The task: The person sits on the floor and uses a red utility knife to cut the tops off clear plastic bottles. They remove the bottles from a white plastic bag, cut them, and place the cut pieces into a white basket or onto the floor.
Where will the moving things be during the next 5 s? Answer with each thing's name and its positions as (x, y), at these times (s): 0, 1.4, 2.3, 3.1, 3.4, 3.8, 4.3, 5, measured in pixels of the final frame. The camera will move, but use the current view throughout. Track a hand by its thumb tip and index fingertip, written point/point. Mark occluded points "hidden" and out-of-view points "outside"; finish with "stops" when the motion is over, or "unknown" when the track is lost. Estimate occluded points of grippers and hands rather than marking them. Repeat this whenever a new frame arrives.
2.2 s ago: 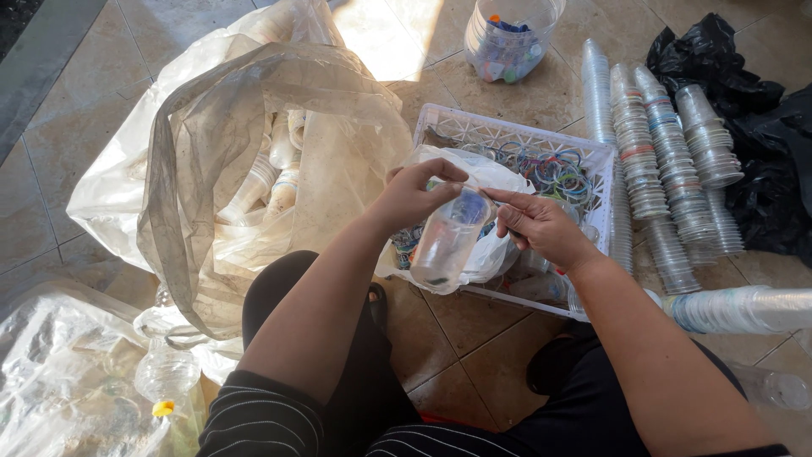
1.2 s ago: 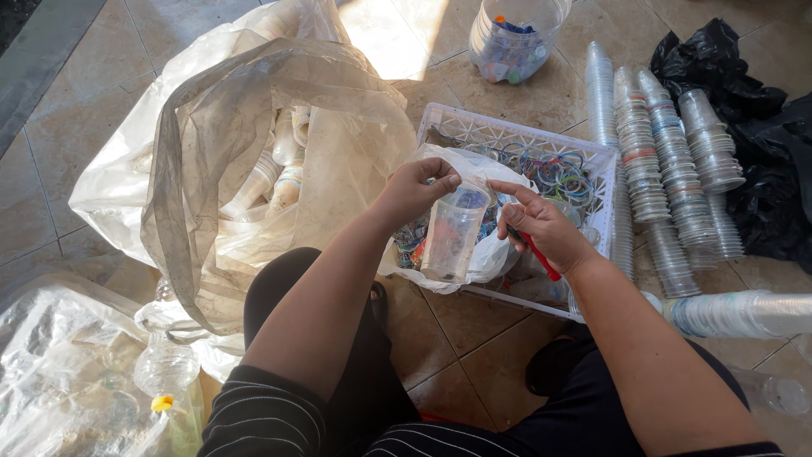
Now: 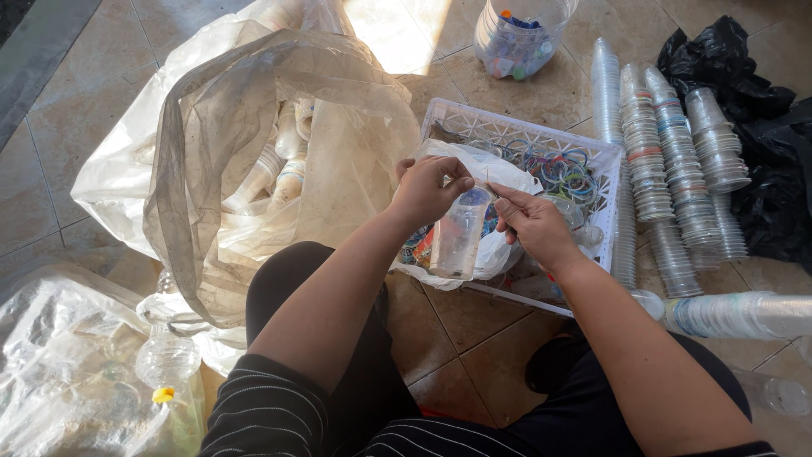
red utility knife: (533, 253) hidden (547, 256) (547, 242) (558, 237) (554, 257) (535, 214) (576, 212)
clear plastic cup with green mark: (459, 234) (447, 231) (454, 225) (486, 214) (495, 215) (479, 206) (480, 187) (506, 182)
left hand: (472, 179)/(467, 181) (469, 184)/(467, 176) (470, 181)/(464, 180) (496, 206)/(495, 210) (495, 212)/(511, 224) (483, 187)/(483, 189) (447, 155)/(446, 156) (467, 156)/(462, 154)
right hand: (499, 199)/(491, 183) (507, 208)/(493, 191) (528, 190)/(525, 177) (535, 183)/(524, 194) (535, 197)/(535, 198) (533, 200)/(530, 207) (505, 216)/(527, 198) (554, 203)/(567, 187)

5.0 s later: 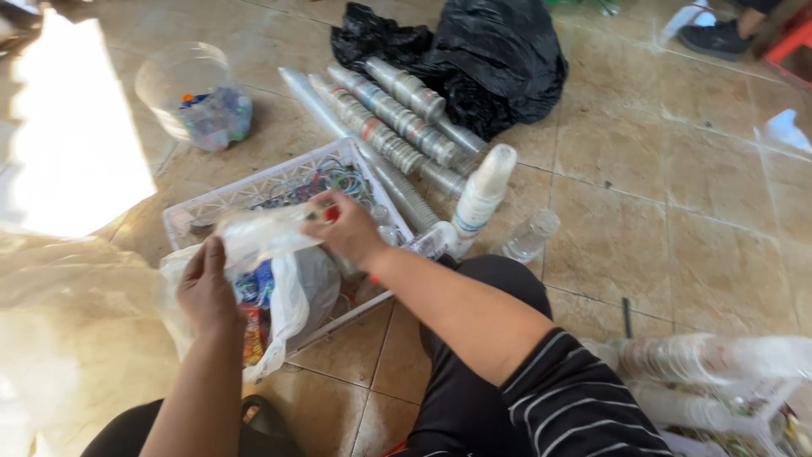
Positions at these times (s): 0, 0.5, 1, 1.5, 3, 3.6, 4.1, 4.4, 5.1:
red utility knife: (334, 217) (569, 122) (626, 186) (564, 207) (439, 222) (429, 254) (415, 258) (413, 256) (424, 229)
clear plastic cup with green mark: (266, 236) (505, 46) (577, 191) (532, 230) stops
translucent cup with purple print: (431, 242) (431, 242) (431, 242) (431, 242) (431, 242) (415, 245) (417, 237) (425, 237) (343, 221)
left hand: (211, 244)/(214, 242) (254, 240)/(272, 226) (316, 247)/(324, 233) (319, 251)/(326, 236) (216, 250)/(226, 240) (226, 247)/(230, 237) (230, 252)/(236, 243) (233, 252)/(239, 245) (294, 264)/(299, 254)
right hand: (307, 226)/(315, 204) (566, 69)/(581, 56) (594, 183)/(618, 175) (540, 221)/(560, 210) (420, 233)/(429, 223) (417, 264)/(431, 250) (412, 264)/(426, 249) (414, 261)/(423, 248) (404, 204)/(410, 206)

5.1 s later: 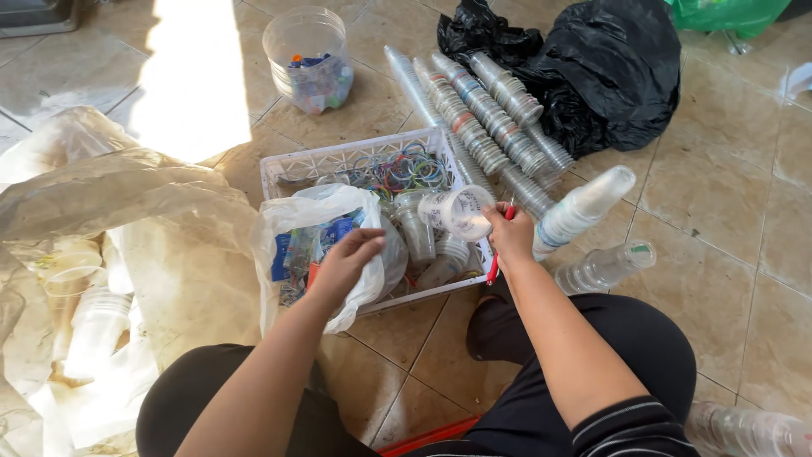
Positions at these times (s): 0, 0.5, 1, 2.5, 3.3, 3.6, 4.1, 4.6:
red utility knife: (502, 237) (483, 244) (472, 218) (629, 314) (605, 316) (590, 241) (485, 231) (490, 250)
translucent cup with purple print: (457, 212) (419, 247) (409, 239) (592, 320) (577, 315) hidden hidden hidden
short stack of whitish plastic cups: (454, 249) (454, 249) (454, 249) (454, 249) (454, 249) (454, 249) (454, 249) (468, 235)
left hand: (382, 241)/(384, 233) (385, 215)/(390, 244) (433, 260)/(394, 219) (421, 247)/(393, 200) (410, 255)/(384, 210) (404, 245)/(379, 204) (397, 237)/(369, 199) (397, 242)/(375, 206)
right hand: (488, 208)/(494, 212) (441, 239)/(453, 226) (427, 232)/(438, 191) (599, 322)/(623, 301) (581, 316)/(610, 304) (558, 243)/(562, 234) (476, 241)/(486, 241) (484, 256)/(490, 244)

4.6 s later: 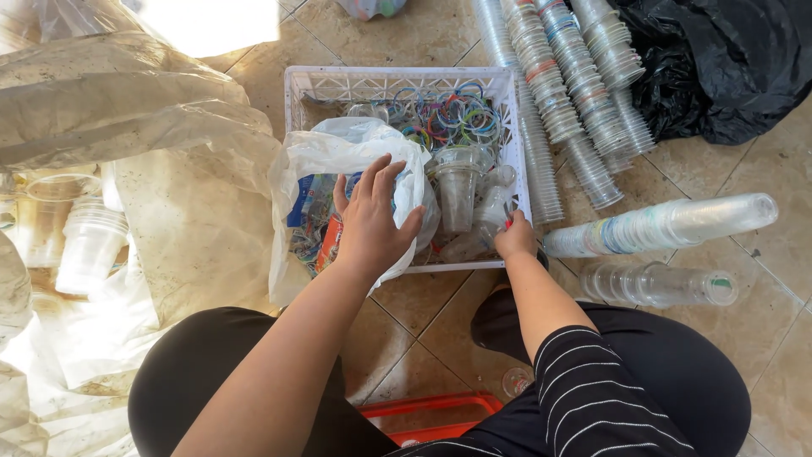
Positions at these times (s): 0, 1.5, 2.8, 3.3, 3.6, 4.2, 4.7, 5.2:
red utility knife: (509, 223) (562, 206) (535, 254) (576, 292) (583, 309) (574, 312) (578, 341) (576, 331)
short stack of whitish plastic cups: (495, 209) (509, 208) (594, 226) (743, 289) (749, 313) (711, 296) (682, 321) (687, 311)
left hand: (419, 213)/(401, 164) (449, 185)/(419, 173) (462, 193)/(461, 157) (432, 176)/(435, 150) (426, 179)/(429, 154) (399, 182)/(401, 156) (415, 189)/(406, 164) (412, 184)/(414, 161)
right hand: (501, 229)/(509, 217) (528, 136)/(528, 143) (544, 214)/(531, 192) (604, 250)/(593, 240) (611, 269)/(596, 267) (608, 277)/(587, 284) (616, 298)/(593, 315) (611, 301)/(579, 298)

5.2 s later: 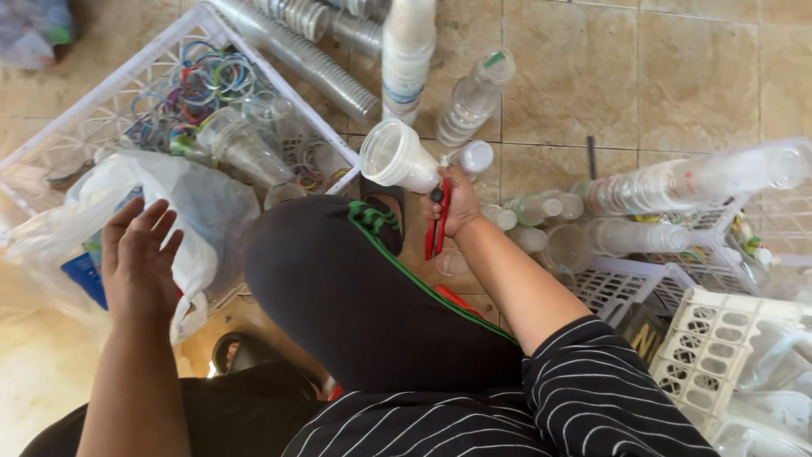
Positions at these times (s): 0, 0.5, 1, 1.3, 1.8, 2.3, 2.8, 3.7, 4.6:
red utility knife: (438, 213) (534, 183) (583, 92) (529, 52) (535, 59) (501, 138) (507, 134) (517, 169) (462, 220)
short stack of whitish plastic cups: (401, 157) (519, 110) (527, 62) (482, 77) (486, 81) (483, 85) (482, 86) (490, 106) (441, 177)
left hand: (138, 227)/(138, 203) (134, 238)/(137, 214) (131, 239)/(136, 217) (131, 242)/(134, 218) (142, 235)/(140, 217) (150, 236)/(146, 219) (161, 236)/(154, 219) (163, 230)/(159, 214) (188, 223)/(191, 205)
right hand: (444, 168)/(420, 186) (561, 135)/(535, 135) (559, 55)/(575, 38) (498, 66)/(517, 37) (503, 74)/(522, 41) (532, 58)/(513, 96) (519, 59)/(515, 93) (546, 96)/(523, 112) (464, 169)/(459, 180)

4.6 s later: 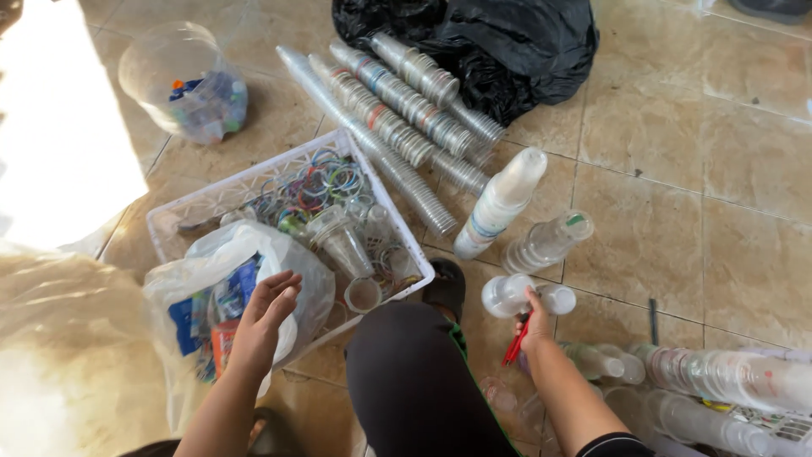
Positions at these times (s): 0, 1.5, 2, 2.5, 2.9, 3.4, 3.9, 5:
red utility knife: (519, 339) (477, 276) (355, 205) (383, 275) (387, 269) (412, 238) (414, 231) (407, 227)
short stack of whitish plastic cups: (511, 296) (543, 291) hidden hidden hidden hidden hidden hidden
clear plastic cup with lid remnant: (362, 294) (362, 294) (362, 294) (368, 277) (369, 281) (360, 282) (351, 272) (336, 268)
left hand: (288, 295)/(292, 276) (272, 297)/(265, 276) (281, 299)/(263, 277) (268, 290)/(252, 271) (281, 294)/(268, 275) (359, 314)/(333, 283) (350, 302)/(327, 284) (341, 299)/(315, 285)
right hand: (531, 289)/(522, 297) (454, 273)/(456, 268) (329, 225)/(328, 197) (381, 292)/(389, 275) (389, 277)/(395, 273) (388, 254)/(394, 251) (388, 238)/(387, 235) (367, 228)/(372, 222)

